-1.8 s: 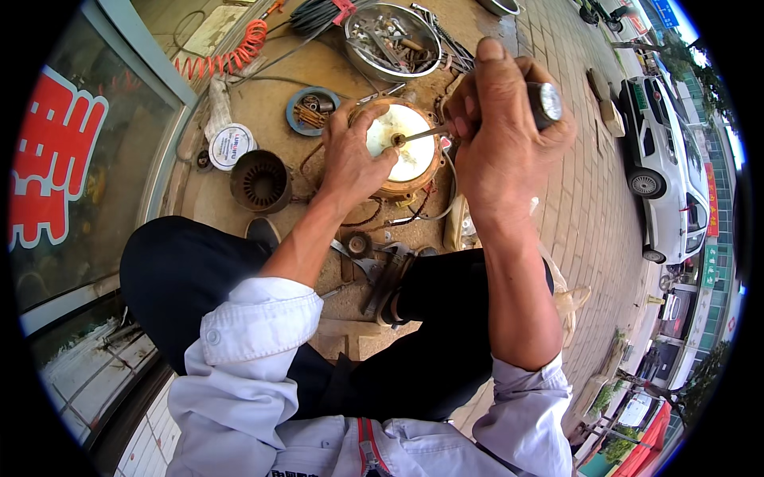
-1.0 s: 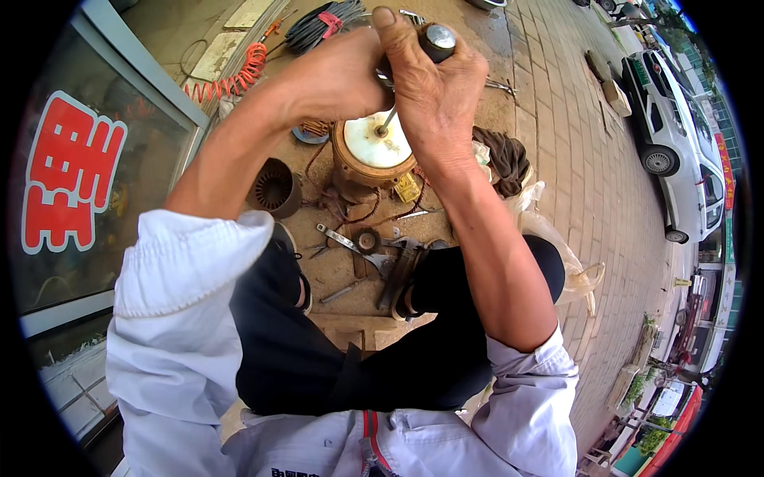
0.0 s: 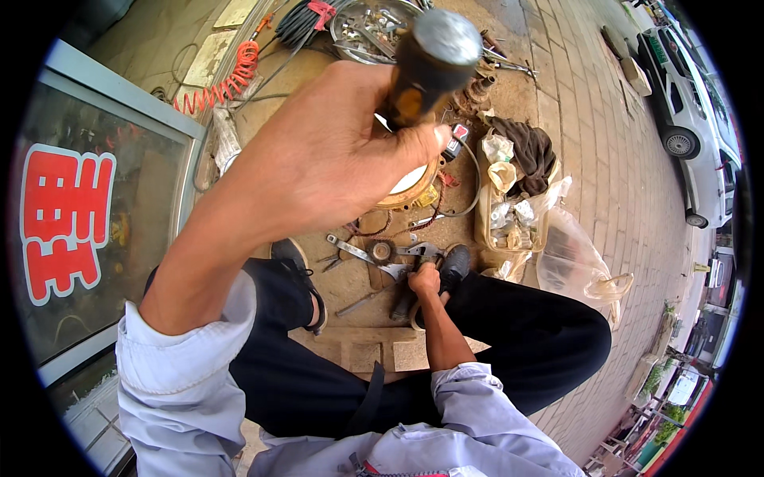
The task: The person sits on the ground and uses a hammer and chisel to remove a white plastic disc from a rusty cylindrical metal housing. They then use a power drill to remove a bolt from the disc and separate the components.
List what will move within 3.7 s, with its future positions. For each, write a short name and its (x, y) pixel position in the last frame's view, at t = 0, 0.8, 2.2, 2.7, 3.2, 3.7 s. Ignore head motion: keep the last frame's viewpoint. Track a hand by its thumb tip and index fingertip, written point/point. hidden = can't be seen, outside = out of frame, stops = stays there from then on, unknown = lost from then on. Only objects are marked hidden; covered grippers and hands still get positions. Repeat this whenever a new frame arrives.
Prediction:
long screwdriver with black handle and steel cap: (408, 95) (373, 231) (381, 271) (376, 264) (372, 264) (382, 282)
claw hammer: (414, 280) (602, 310) (605, 367) (593, 358) (515, 338) (564, 339)
left hand: (438, 144)/(420, 128) (408, 190)/(391, 160) (384, 266)/(385, 250) (378, 258)/(379, 255) (376, 260)/(381, 259) (388, 279)/(394, 281)
right hand: (406, 272)/(420, 270) (565, 197)/(568, 201) (545, 231)/(548, 227) (537, 235)/(542, 235) (474, 230)/(477, 224) (516, 182)/(516, 195)

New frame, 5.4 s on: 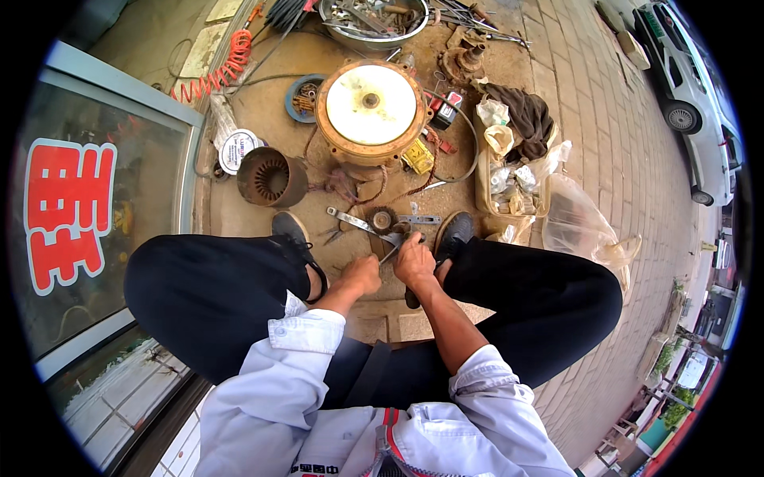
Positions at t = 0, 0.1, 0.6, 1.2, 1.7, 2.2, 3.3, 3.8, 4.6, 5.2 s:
long screwdriver with black handle and steel cap: (382, 261) (385, 264) (358, 268) stops
claw hammer: (411, 265) (418, 257) (390, 259) (390, 259) (390, 259) hidden hidden hidden hidden hidden
steel socket: (310, 92) (310, 92) (310, 92) (310, 92) (310, 92) (315, 104) (310, 122) (312, 121) hidden hidden
left hand: (370, 276)/(371, 267) (374, 279)/(376, 272) (354, 234)/(354, 234) (267, 53)/(271, 52) (310, 96)/(314, 92) (307, 114)/(313, 108) (296, 107)/(299, 99) (303, 121)/(303, 114) (299, 119)/(294, 115) (299, 117)/(297, 113)
right hand: (400, 257)/(415, 244) (406, 254)/(424, 240) (430, 114)/(461, 97) (356, 129)/(380, 74) (355, 142)/(392, 83) (357, 138)/(390, 81) (361, 128)/(388, 81) (360, 131)/(394, 81) (367, 122)/(392, 78) (363, 129)/(395, 79)

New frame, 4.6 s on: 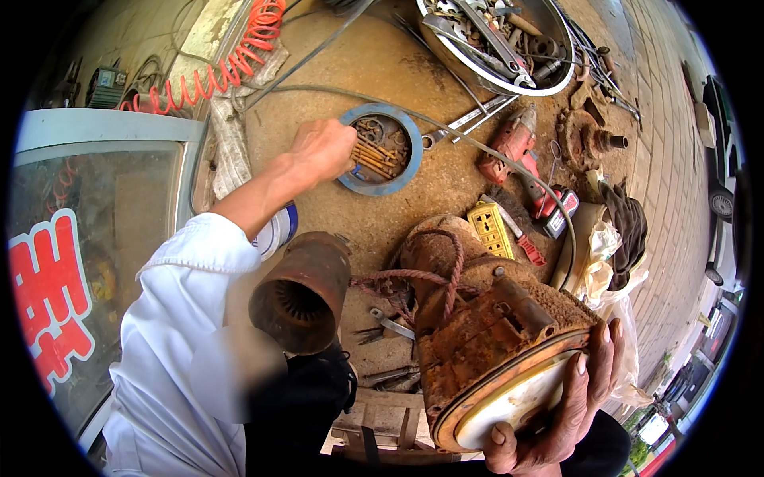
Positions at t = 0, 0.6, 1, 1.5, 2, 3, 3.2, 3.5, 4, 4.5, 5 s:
left hand: (345, 163)/(337, 153) (344, 158)/(342, 149) (343, 156)/(343, 152) (343, 161)/(339, 156) (340, 137)/(343, 131) (375, 161)/(374, 155) (382, 159)/(378, 157) (381, 161)/(380, 158) (380, 160)/(382, 158) (394, 150)/(380, 159) unknown
right hand: (507, 425)/(581, 340) (496, 431)/(584, 346) (502, 425)/(583, 346) (515, 421)/(581, 343) (499, 431)/(589, 347) (523, 411)/(581, 360) (532, 400)/(581, 360) (529, 402)/(577, 365) (535, 394)/(574, 360) (494, 415)/(572, 342) (545, 430)/(638, 346)

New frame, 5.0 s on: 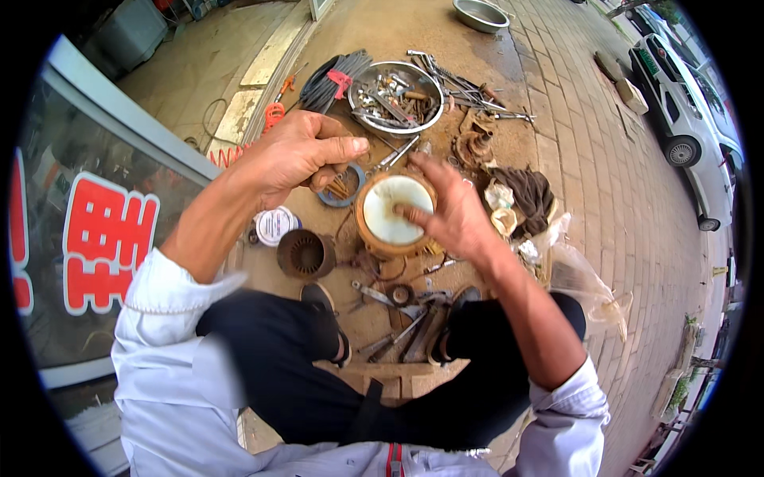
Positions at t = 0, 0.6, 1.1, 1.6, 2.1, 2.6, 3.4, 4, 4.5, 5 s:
small metal washer: hidden (418, 202) (396, 208) (397, 210) (397, 210) (397, 210) hidden hidden hidden hidden
small dark nut: hidden hidden hidden hidden (401, 188) (410, 196) (399, 208) stops
left hand: (375, 146)/(357, 159) (400, 170)/(397, 183) (369, 149)/(377, 156) (384, 166)/(385, 171) (396, 178)/(403, 183) (365, 156)/(377, 157) (361, 150)/(370, 150) stops
right hand: (406, 214)/(419, 162) (419, 212)/(417, 192) (403, 218)/(401, 208) (421, 205)/(417, 186) (405, 202)/(402, 179) (414, 206)/(412, 191) (403, 216)/(402, 202) (402, 215)/(408, 209) (406, 201)/(407, 197) (405, 215)/(407, 206)

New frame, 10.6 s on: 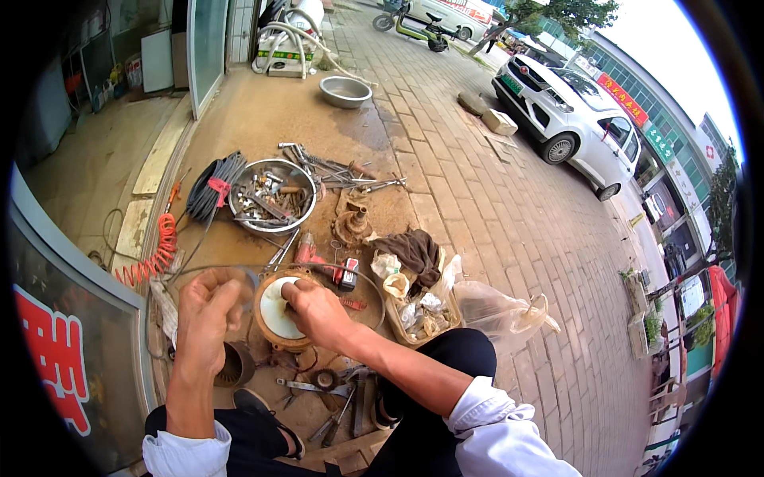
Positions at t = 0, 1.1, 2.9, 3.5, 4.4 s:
left hand: (236, 282)/(242, 280) (237, 284)/(241, 280) (245, 277)/(252, 274) (247, 277)/(252, 272) (229, 272)/(236, 265)

